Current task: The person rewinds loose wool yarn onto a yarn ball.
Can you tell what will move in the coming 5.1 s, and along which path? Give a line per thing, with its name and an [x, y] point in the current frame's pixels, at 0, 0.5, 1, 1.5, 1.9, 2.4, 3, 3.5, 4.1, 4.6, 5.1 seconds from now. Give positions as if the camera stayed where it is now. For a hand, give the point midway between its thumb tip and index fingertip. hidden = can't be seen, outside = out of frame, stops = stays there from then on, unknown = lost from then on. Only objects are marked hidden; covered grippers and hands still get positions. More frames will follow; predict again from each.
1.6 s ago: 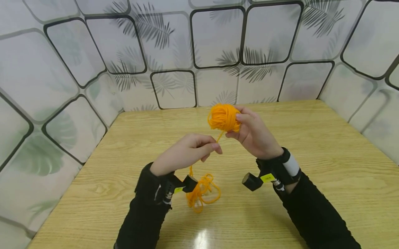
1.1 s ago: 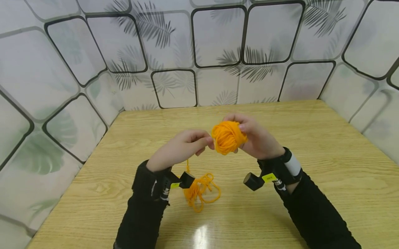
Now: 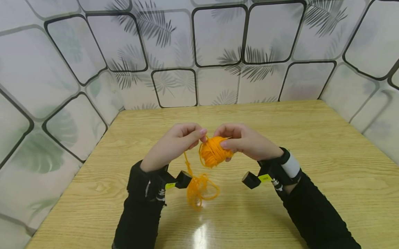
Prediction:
orange yarn ball with loose tail: [216, 151] [215, 138] [216, 127] [220, 119] [225, 118] [226, 139] [218, 157] [212, 150] [214, 132] [219, 119] [228, 110]
left hand: [205, 136] [207, 138] [214, 141] [219, 145] [218, 144] [208, 141] [204, 137] [207, 135] [212, 134] [217, 136] [217, 136]
right hand: [216, 142] [217, 132] [222, 121] [229, 115] [231, 112] [227, 129] [217, 147] [214, 142] [218, 128] [228, 115] [237, 106]

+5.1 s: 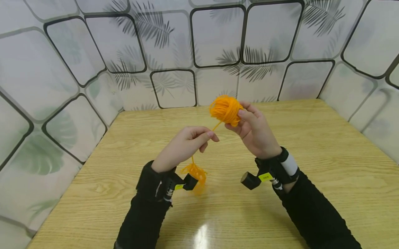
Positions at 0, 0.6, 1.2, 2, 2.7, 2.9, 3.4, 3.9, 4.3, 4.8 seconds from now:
orange yarn ball with loose tail: [226, 111] [227, 121] [218, 144] [212, 148] [215, 132] [216, 129] [220, 119] [227, 114] [230, 118] [223, 144]
left hand: [215, 137] [213, 137] [207, 135] [208, 135] [212, 137] [213, 137] [216, 138] [215, 138] [214, 136] [210, 134]
right hand: [235, 106] [232, 114] [221, 135] [215, 141] [219, 126] [221, 124] [229, 114] [234, 108] [237, 111] [224, 134]

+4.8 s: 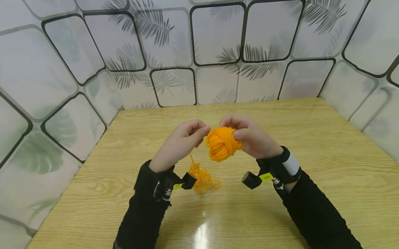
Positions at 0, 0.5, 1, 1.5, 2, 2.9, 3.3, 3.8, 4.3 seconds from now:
orange yarn ball with loose tail: [223, 143] [216, 153] [212, 152] [213, 143] [216, 129] [222, 118] [223, 130] [219, 147] [217, 154]
left hand: [209, 132] [209, 134] [210, 134] [211, 134] [213, 136] [215, 139] [211, 139] [208, 137] [208, 135]
right hand: [224, 133] [218, 143] [214, 145] [213, 133] [220, 122] [232, 113] [228, 121] [221, 137] [217, 146]

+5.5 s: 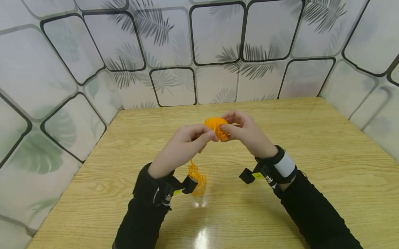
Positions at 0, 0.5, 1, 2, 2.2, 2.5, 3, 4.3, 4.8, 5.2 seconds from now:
orange yarn ball with loose tail: [217, 129] [222, 116] [230, 118] [218, 157] [215, 156] [213, 147] [217, 129] [224, 130] [224, 143] [218, 153]
left hand: [215, 137] [219, 141] [220, 144] [208, 134] [207, 133] [208, 133] [213, 136] [213, 143] [209, 137] [207, 135]
right hand: [220, 123] [230, 111] [234, 111] [218, 147] [216, 147] [216, 139] [221, 124] [227, 121] [225, 133] [218, 145]

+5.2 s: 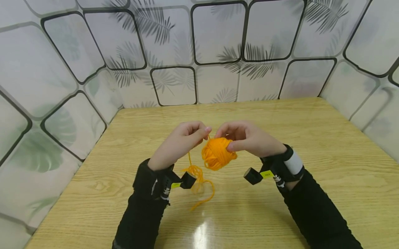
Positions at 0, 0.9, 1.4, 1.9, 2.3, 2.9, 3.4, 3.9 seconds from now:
orange yarn ball with loose tail: [219, 153] [217, 136] [224, 115] [234, 114] [234, 137] [222, 152] [218, 144] [219, 132]
left hand: [209, 134] [210, 133] [216, 139] [218, 142] [215, 141] [210, 135] [211, 133] [213, 135]
right hand: [220, 144] [219, 129] [231, 110] [239, 109] [235, 127] [221, 143] [219, 137] [221, 125]

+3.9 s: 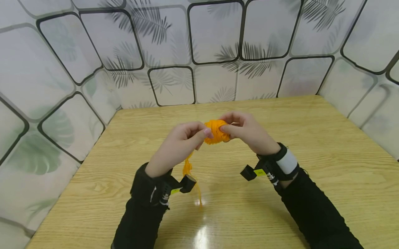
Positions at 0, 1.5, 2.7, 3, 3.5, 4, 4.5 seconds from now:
orange yarn ball with loose tail: [217, 131] [226, 147] [215, 147] [215, 142] [218, 124] [223, 111] [227, 122]
right hand: [219, 125] [228, 134] [215, 139] [216, 136] [221, 118] [231, 106] [231, 114]

